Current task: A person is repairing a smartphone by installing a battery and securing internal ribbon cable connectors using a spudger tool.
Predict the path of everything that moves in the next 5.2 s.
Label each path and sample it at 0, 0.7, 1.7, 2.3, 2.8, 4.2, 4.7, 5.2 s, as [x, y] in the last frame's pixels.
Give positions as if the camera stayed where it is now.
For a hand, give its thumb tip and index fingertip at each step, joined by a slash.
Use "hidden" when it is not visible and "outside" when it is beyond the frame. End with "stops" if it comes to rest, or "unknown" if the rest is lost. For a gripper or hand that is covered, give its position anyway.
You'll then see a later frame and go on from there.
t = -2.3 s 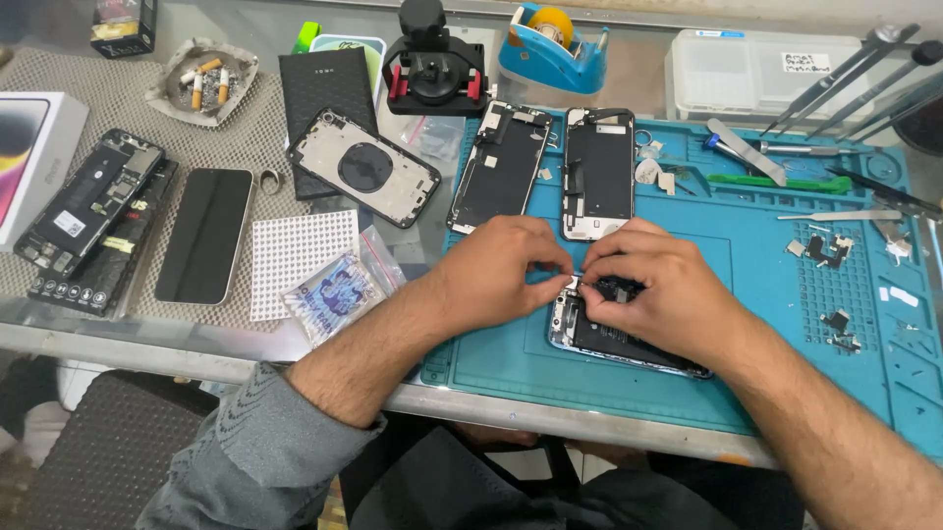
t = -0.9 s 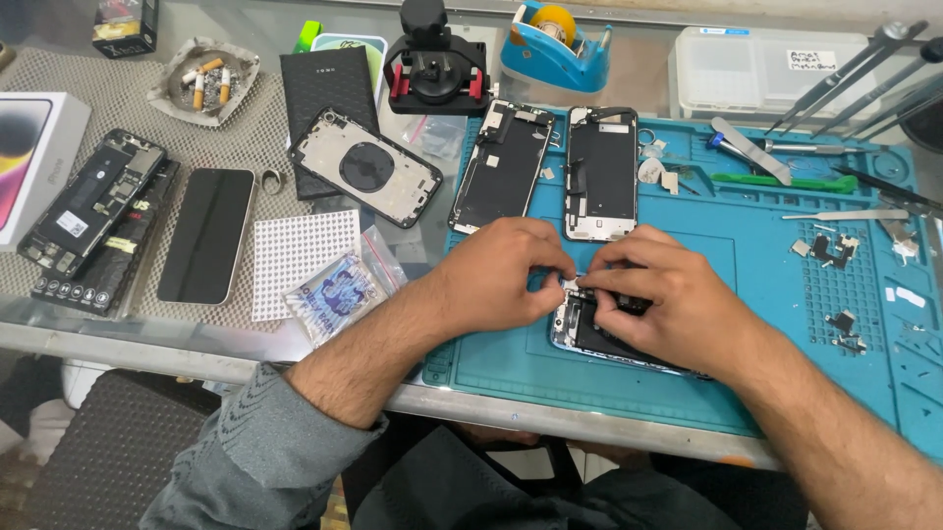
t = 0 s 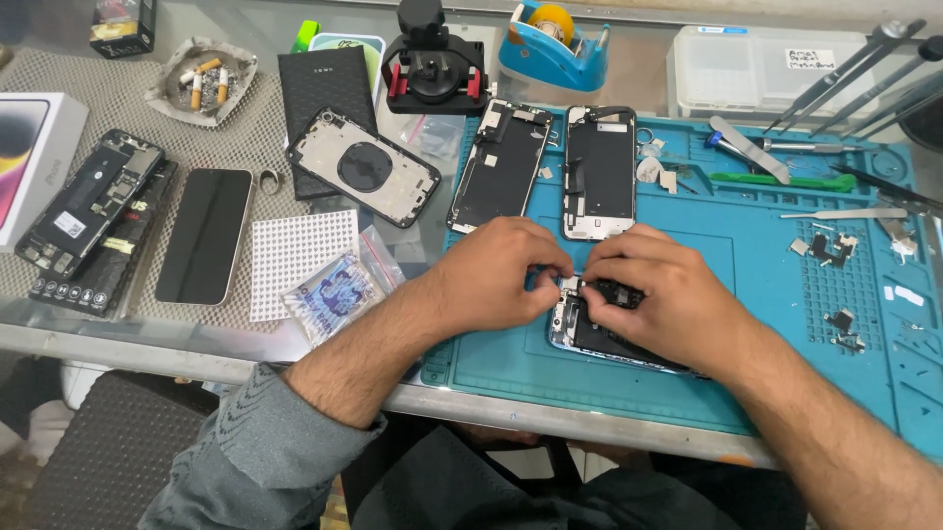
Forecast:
opened blue smartphone with exposed battery: [629, 328] [626, 328] [628, 330] [631, 326] [628, 326] [625, 293] [596, 298] [594, 306]
small phone camera module: [570, 283] [569, 282] [574, 285] [577, 283] [576, 283] [617, 225] [630, 222] [630, 232]
left hand: [549, 279]/[571, 271] [554, 278]/[574, 270] [547, 290]/[576, 280] [548, 288]/[579, 276] [548, 292]/[574, 280] [613, 282]/[604, 292] [582, 249]/[595, 261] [584, 260]/[592, 273]
right hand: [584, 289]/[582, 279] [581, 287]/[582, 284] [587, 292]/[583, 280] [587, 292]/[584, 278] [591, 290]/[586, 279] [595, 304]/[622, 213] [636, 242]/[620, 209] [631, 242]/[618, 218]

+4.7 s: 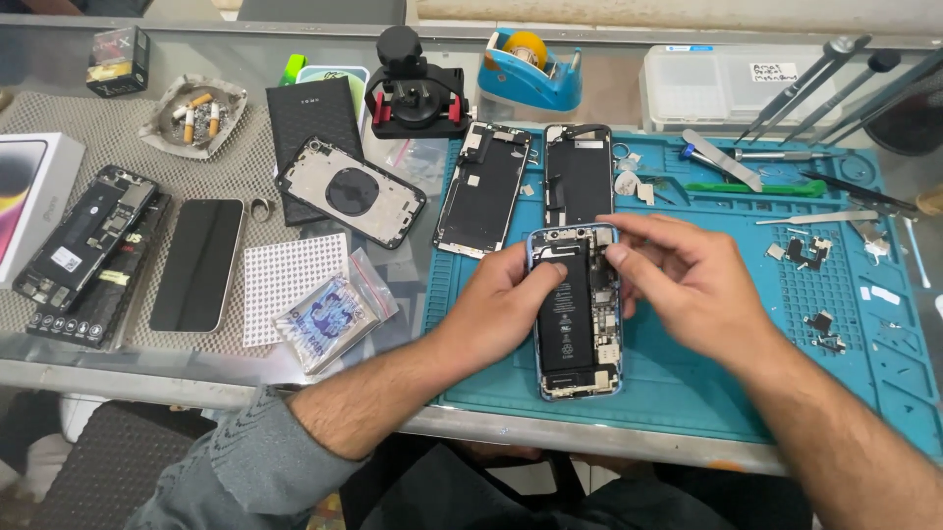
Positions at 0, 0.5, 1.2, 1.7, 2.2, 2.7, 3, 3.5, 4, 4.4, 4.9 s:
opened blue smartphone with exposed battery: [576, 312] [574, 319] [567, 315] [566, 325] [557, 320] [560, 311] stops
small phone camera module: [604, 237] [605, 246] [606, 250] [595, 254] [575, 245] [562, 238] [565, 239] stops
left hand: [560, 265]/[574, 276] [561, 276]/[570, 287] [565, 272]/[572, 276] [559, 302]/[563, 307] [521, 235]/[594, 272] [518, 239]/[588, 227] [520, 242]/[592, 226] [527, 248]/[593, 246] [527, 248]/[594, 250] [527, 246]/[568, 289] [527, 247]/[542, 303]
right hand: [611, 256]/[594, 225] [606, 256]/[593, 233] [614, 260]/[598, 233] [608, 266]/[602, 240] [593, 256]/[586, 242] [576, 267]/[573, 242] [571, 268]/[571, 249] [576, 260]/[576, 256] [576, 262]/[578, 234] [575, 253]/[573, 239] [575, 256]/[570, 243]

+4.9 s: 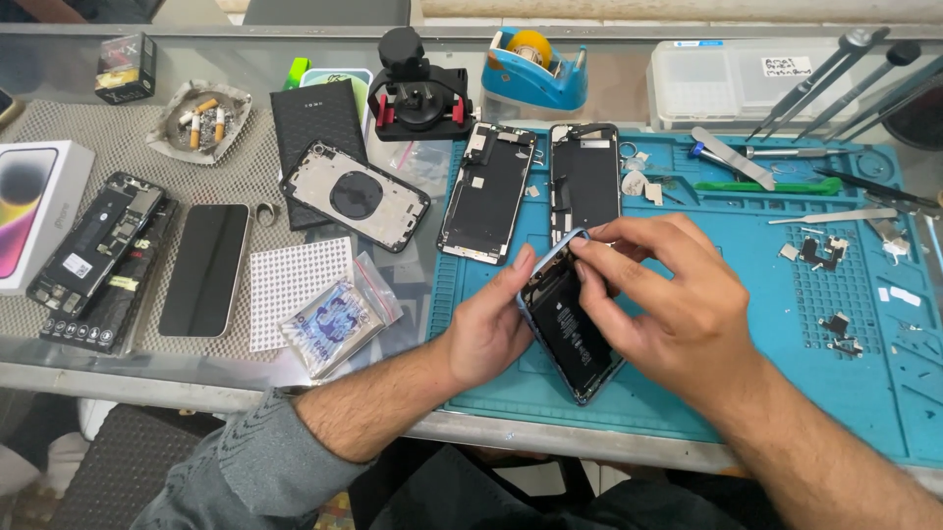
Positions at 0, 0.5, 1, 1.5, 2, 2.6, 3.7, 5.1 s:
opened blue smartphone with exposed battery: [573, 318] [572, 317] [576, 319] [574, 318] [568, 313] [578, 298] [635, 334] [629, 336]
small phone camera module: [576, 244] [576, 243] [578, 247] [575, 244] [572, 242] [559, 235] [576, 301] [576, 302]
left hand: [533, 250]/[547, 307] [526, 247]/[595, 262] [537, 254]/[592, 286] [536, 251]/[549, 310] [533, 242]/[602, 263] [526, 241]/[581, 217] [571, 382]/[586, 274] [561, 381]/[566, 295]
right hand: [581, 259]/[575, 247] [589, 259]/[591, 248] [583, 265]/[587, 252] [586, 260]/[580, 243] [594, 261]/[589, 232] [559, 363]/[591, 245] [646, 394]/[611, 293] [598, 313]/[593, 293]

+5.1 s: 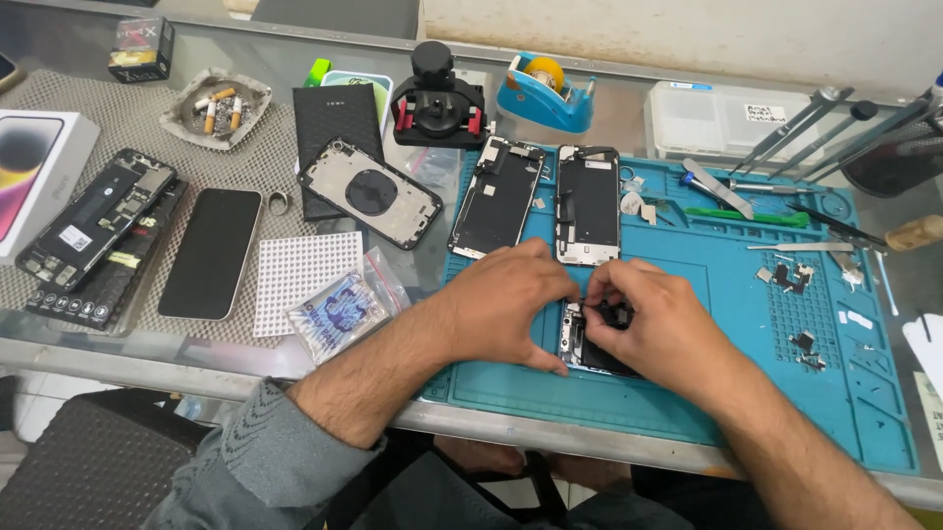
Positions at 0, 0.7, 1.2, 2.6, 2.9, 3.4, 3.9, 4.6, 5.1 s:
right hand: [596, 318]/[593, 298] [593, 317]/[586, 291] [597, 316]/[585, 282] [592, 313]/[577, 276] [591, 313]/[574, 276] [592, 310]/[574, 278] [593, 314]/[580, 291] stops

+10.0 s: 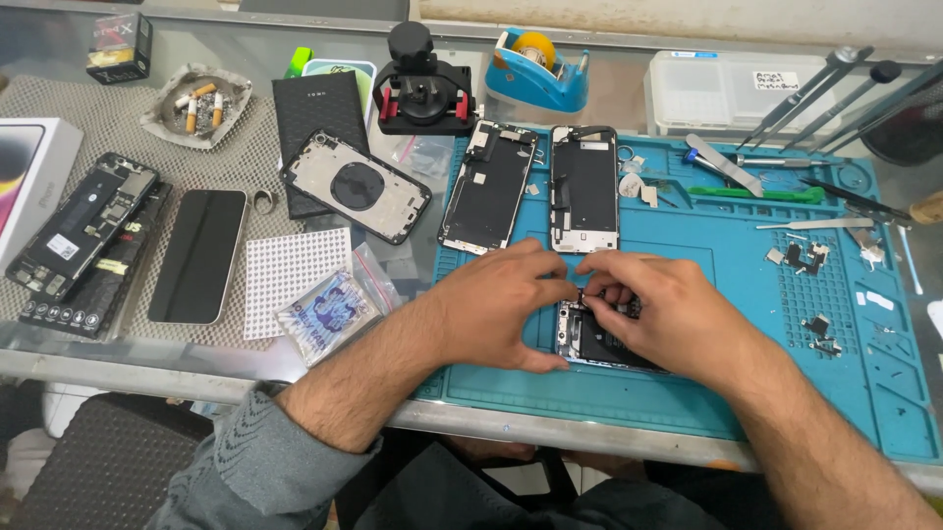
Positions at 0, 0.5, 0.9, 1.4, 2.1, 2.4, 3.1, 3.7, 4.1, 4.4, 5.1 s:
opened blue smartphone with exposed battery: [625, 331] [625, 331] [626, 331] [642, 325] [642, 321] [643, 305] [581, 300] [574, 314] [574, 317] [575, 320] [574, 325]
small phone camera module: [578, 296] [577, 297] [573, 296] [587, 278] [592, 274] [618, 244] [605, 235] [604, 244] [604, 243] [604, 248] [643, 237]
left hand: [561, 367]/[569, 296] [559, 368]/[570, 291] [566, 372]/[565, 283] [567, 356]/[595, 258] [572, 355]/[602, 257] [573, 310]/[596, 222] [587, 281]/[583, 274] [583, 291]/[571, 304] [582, 292]/[562, 303] [583, 292]/[563, 303] [584, 301]/[584, 306]
right hand: [599, 306]/[580, 274] [599, 305]/[583, 272] [594, 299]/[584, 279] [602, 281]/[581, 280] [605, 271]/[587, 275] [643, 253]/[624, 239] [622, 265]/[609, 237] [608, 270]/[621, 237] [611, 262]/[611, 250] [613, 263]/[612, 252] [664, 244]/[666, 237]

